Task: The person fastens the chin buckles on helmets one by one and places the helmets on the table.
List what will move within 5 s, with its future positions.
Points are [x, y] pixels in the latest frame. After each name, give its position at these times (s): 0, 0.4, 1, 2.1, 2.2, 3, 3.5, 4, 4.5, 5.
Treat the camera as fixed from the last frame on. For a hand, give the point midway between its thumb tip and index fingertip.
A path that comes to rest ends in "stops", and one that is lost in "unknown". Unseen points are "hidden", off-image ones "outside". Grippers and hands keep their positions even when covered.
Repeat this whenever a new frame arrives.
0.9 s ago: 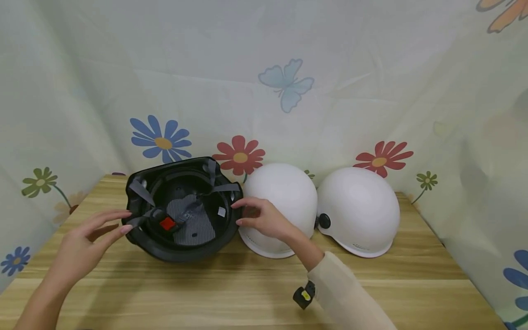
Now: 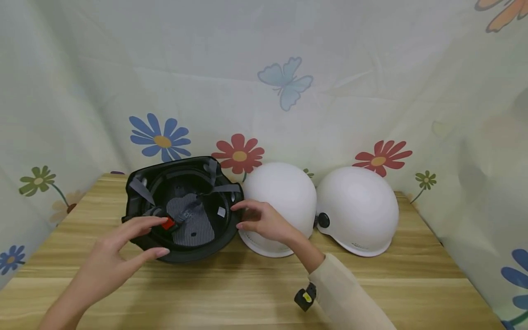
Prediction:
black helmet: [183, 210] [184, 210] [183, 210] [180, 205] [181, 204] [184, 195] [183, 196] [172, 198] [176, 201] [178, 202]
left hand: [165, 233] [192, 246] [194, 254] [178, 220] [177, 218] [147, 199] [142, 197] [119, 195] [123, 210] [131, 211]

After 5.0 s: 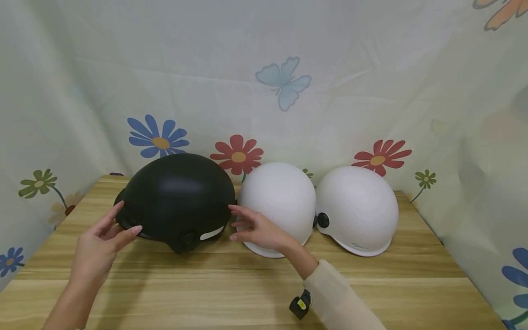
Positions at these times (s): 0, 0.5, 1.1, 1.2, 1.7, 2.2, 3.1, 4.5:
left hand: [130, 211] [132, 217] [134, 219] [135, 220] [138, 221] [139, 219] [142, 214] [141, 226]
right hand: [226, 220] [222, 221] [218, 222] [217, 223] [215, 223] [214, 221] [219, 220] [284, 227]

